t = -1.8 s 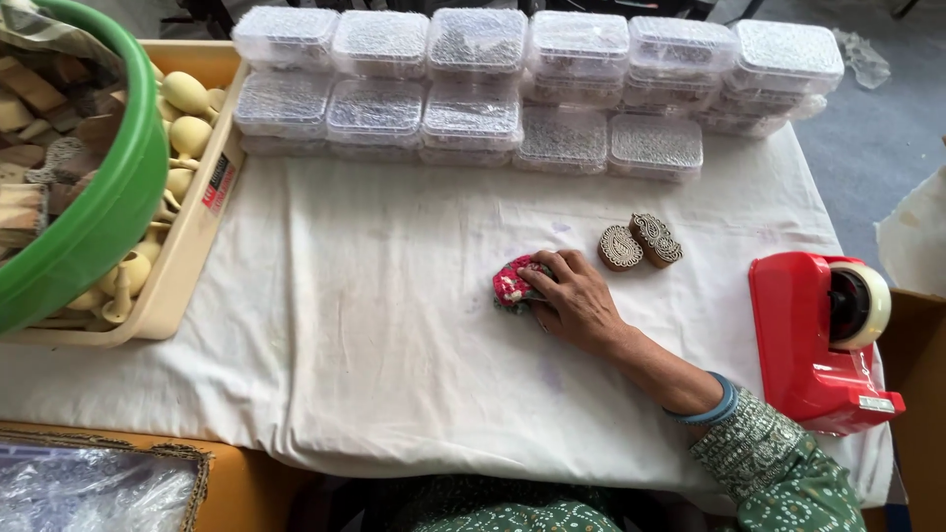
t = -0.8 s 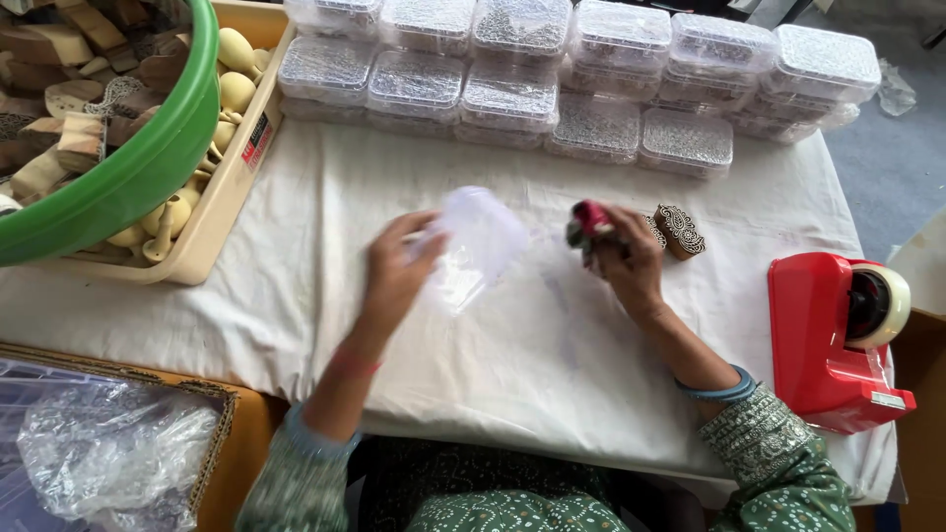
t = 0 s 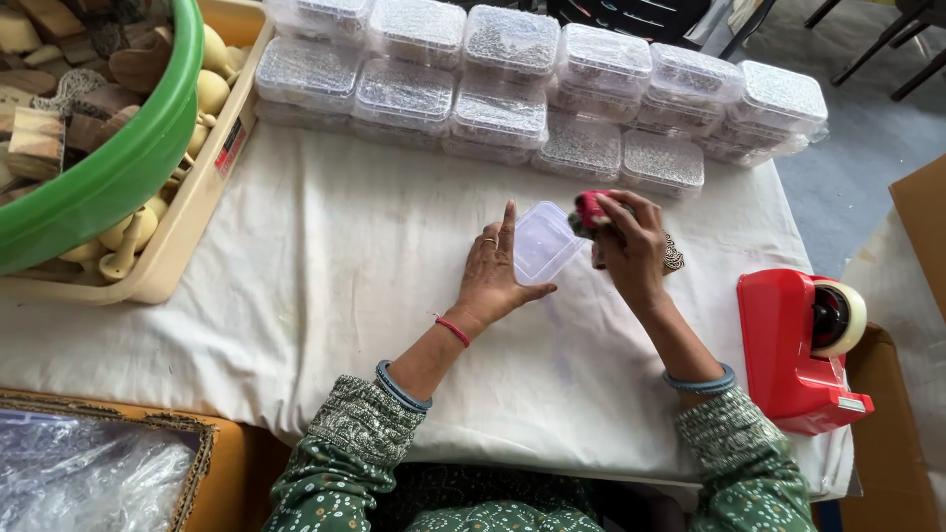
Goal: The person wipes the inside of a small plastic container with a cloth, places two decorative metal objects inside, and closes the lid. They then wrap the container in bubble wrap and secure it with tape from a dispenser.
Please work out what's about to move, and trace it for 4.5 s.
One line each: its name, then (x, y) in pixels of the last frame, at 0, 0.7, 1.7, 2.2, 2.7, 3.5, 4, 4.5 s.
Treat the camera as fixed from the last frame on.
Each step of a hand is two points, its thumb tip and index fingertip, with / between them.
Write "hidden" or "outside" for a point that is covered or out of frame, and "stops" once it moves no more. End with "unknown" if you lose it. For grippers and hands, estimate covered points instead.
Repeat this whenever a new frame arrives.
red patterned cloth: (591, 216) (550, 216) (577, 211) (567, 213) (588, 243) (568, 220) (535, 256) (566, 237)
clear plastic container with hinged lid: (542, 244) (534, 251) (544, 242) (535, 223) (557, 243) (527, 241) (519, 217) (541, 248)
left hand: (554, 295)/(507, 202) (549, 302)/(505, 195) (553, 290)/(522, 212) (545, 254)/(518, 215) (523, 232)/(536, 260) (526, 261)/(524, 219) (507, 218)/(493, 212) (543, 269)/(539, 214)
right hand: (600, 228)/(598, 199) (557, 230)/(546, 218) (597, 217)/(588, 196) (568, 241)/(562, 227) (569, 242)/(569, 216) (567, 246)/(561, 225) (538, 286)/(525, 268) (585, 253)/(568, 228)

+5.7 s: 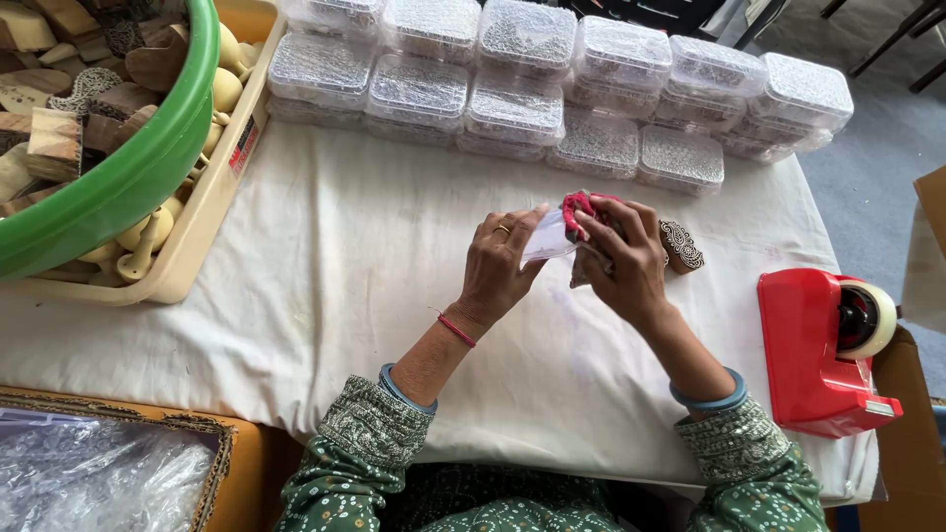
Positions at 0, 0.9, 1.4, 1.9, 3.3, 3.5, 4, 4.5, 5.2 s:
red patterned cloth: (579, 219) (611, 231) (579, 237) (595, 274) (579, 243) (541, 239) (549, 235) (559, 229) (531, 267)
clear plastic container with hinged lid: (548, 236) (548, 233) (546, 239) (536, 254) (532, 263) (526, 267) (534, 288) (561, 290) (518, 242)
left hand: (549, 255)/(543, 204) (535, 252)/(529, 219) (536, 255)/(537, 223) (549, 254)/(526, 178) (511, 216)/(515, 206) (509, 222)/(516, 212) (523, 225)/(537, 219) (562, 284)/(539, 195) (507, 226)/(491, 197)
right hand: (577, 254)/(573, 215) (606, 243)/(607, 223) (584, 251)/(582, 241) (595, 260)/(587, 242) (587, 255)/(580, 224) (538, 283)/(533, 253) (545, 264)/(537, 231) (576, 257)/(563, 227) (548, 294)/(530, 268)

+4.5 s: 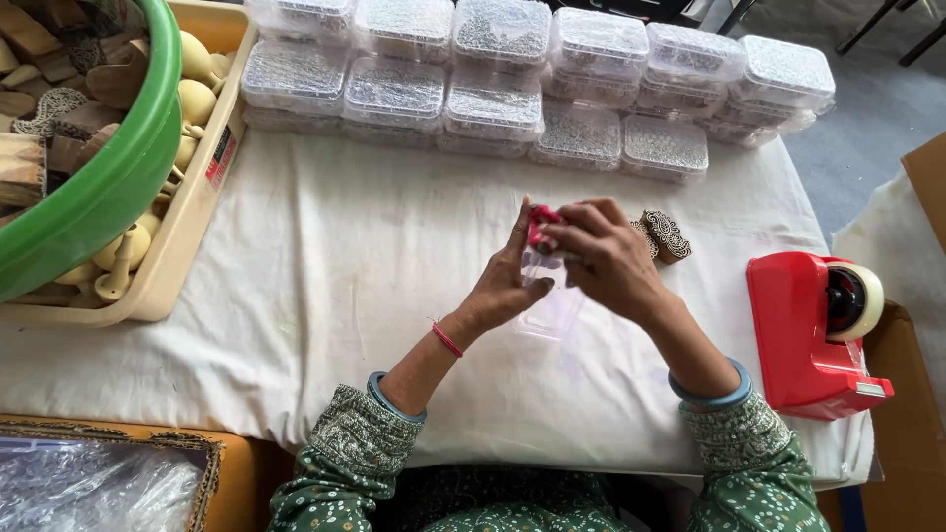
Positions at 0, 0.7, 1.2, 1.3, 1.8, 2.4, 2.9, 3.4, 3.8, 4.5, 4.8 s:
red patterned cloth: (542, 228) (518, 267) (556, 276) (576, 279) (594, 299) (594, 299) (594, 299) (588, 284) (607, 236) (523, 202) (502, 235)
clear plastic container with hinged lid: (548, 288) (505, 242) (487, 226) (493, 231) (521, 272) (537, 241) (550, 245) (524, 233) (524, 235) (514, 231) (547, 232)
left hand: (549, 282)/(521, 194) (493, 226)/(476, 198) (466, 214)/(445, 184) (470, 213)/(456, 182) (506, 223)/(518, 211) (545, 275)/(493, 187) (540, 260)/(518, 197) (481, 200)/(498, 199) (472, 197)/(492, 191) (471, 200)/(509, 192) (487, 203)/(518, 195)
right hand: (561, 255)/(546, 225) (537, 293)/(516, 267) (570, 291)/(564, 278) (584, 306)/(574, 277) (574, 278)/(552, 248) (579, 253)/(576, 240) (590, 231)/(592, 221) (585, 300)/(608, 256) (603, 265)/(612, 225) (518, 224)/(525, 190) (500, 250)/(506, 214)

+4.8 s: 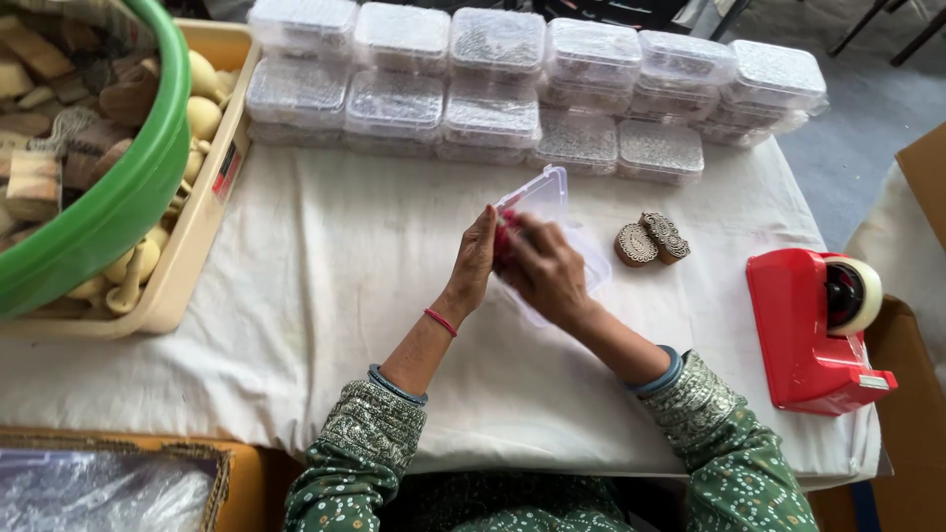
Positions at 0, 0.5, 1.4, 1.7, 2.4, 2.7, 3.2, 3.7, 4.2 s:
red patterned cloth: (507, 239) (571, 214) (532, 242) (524, 254) (554, 224) (573, 222) (541, 253) (522, 248) (538, 241)
clear plastic container with hinged lid: (550, 236) (554, 238) (564, 251) (557, 252) (562, 259) (538, 235) (526, 231) (537, 218) (546, 215)
left hand: (490, 211)/(520, 202) (511, 203)/(541, 194) (503, 205)/(540, 202) (503, 204)/(537, 205) (548, 245)/(552, 219) (519, 216)/(526, 196) (516, 218)/(528, 223) (515, 215)/(536, 218) (531, 225)/(535, 229)
right hand: (505, 256)/(509, 220) (567, 229)/(579, 217) (527, 262)/(509, 243) (530, 269)/(524, 269) (549, 236)/(558, 214) (576, 228)/(579, 213) (551, 251)/(554, 243) (518, 282)/(506, 263) (542, 246)/(552, 226)

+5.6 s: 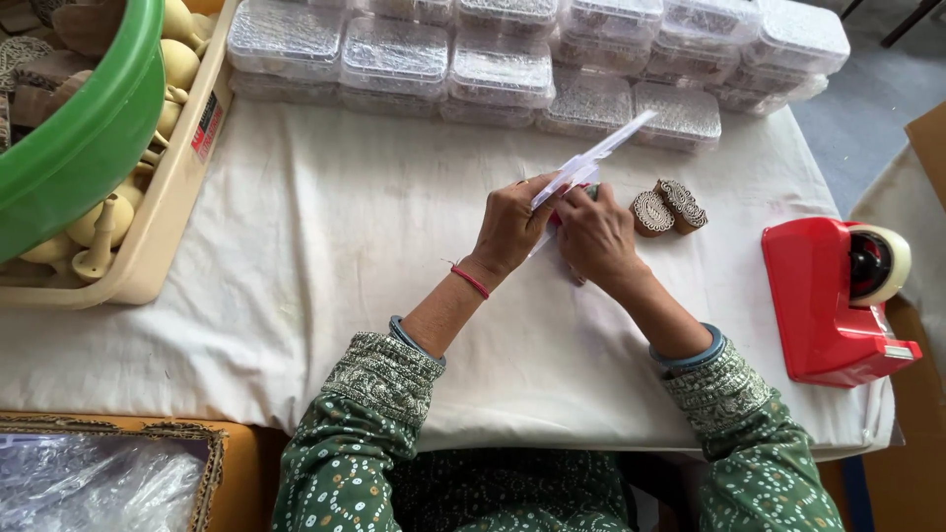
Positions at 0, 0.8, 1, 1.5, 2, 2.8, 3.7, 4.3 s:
red patterned cloth: (578, 197) (550, 204) (546, 209) (538, 230) (530, 261) (592, 246) (572, 242) (645, 203)
clear plastic container with hinged lid: (576, 174) (559, 159) (560, 161) (544, 151) (562, 162) (595, 188) (520, 171) (561, 182)
left hand: (565, 188)/(565, 172) (541, 175)/(543, 196) (545, 177)/(551, 186) (517, 162)/(541, 159) (539, 170)/(555, 169) (567, 201)/(576, 177) (475, 163)/(511, 161) (516, 163)/(555, 178)
right hand: (562, 224)/(558, 210) (550, 211)/(552, 167) (542, 212)/(558, 183) (536, 225)/(544, 207) (533, 259)/(521, 232) (599, 249)/(610, 243) (577, 259)/(585, 229) (667, 218)/(669, 185)

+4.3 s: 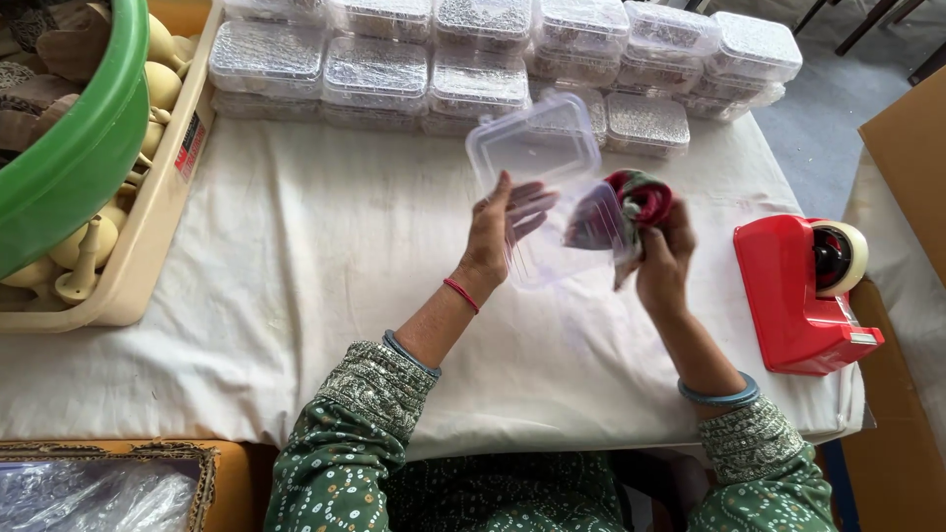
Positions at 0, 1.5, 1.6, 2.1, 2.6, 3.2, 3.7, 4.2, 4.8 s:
red patterned cloth: (627, 211) (632, 229) (656, 222) (587, 242) (559, 275) (560, 183) (542, 208) (743, 387) (545, 326)
clear plastic container with hinged lid: (547, 192) (538, 190) (563, 202) (532, 204) (518, 186) (466, 128) (477, 134) (462, 132) (498, 160)
left hand: (503, 174)/(541, 188) (509, 187)/(520, 177) (544, 207)/(550, 200) (522, 219)/(531, 226) (504, 199)/(516, 195) (442, 136)/(449, 127) (451, 136)/(458, 133) (437, 137)/(443, 132) (473, 153)/(477, 155)
right hand: (648, 225)/(649, 194) (633, 234)/(648, 216) (647, 224)/(663, 210) (581, 268)/(570, 259) (568, 305)/(552, 296) (573, 187)/(560, 168) (551, 220)/(545, 208) (762, 404)/(739, 387) (563, 347)/(560, 336)

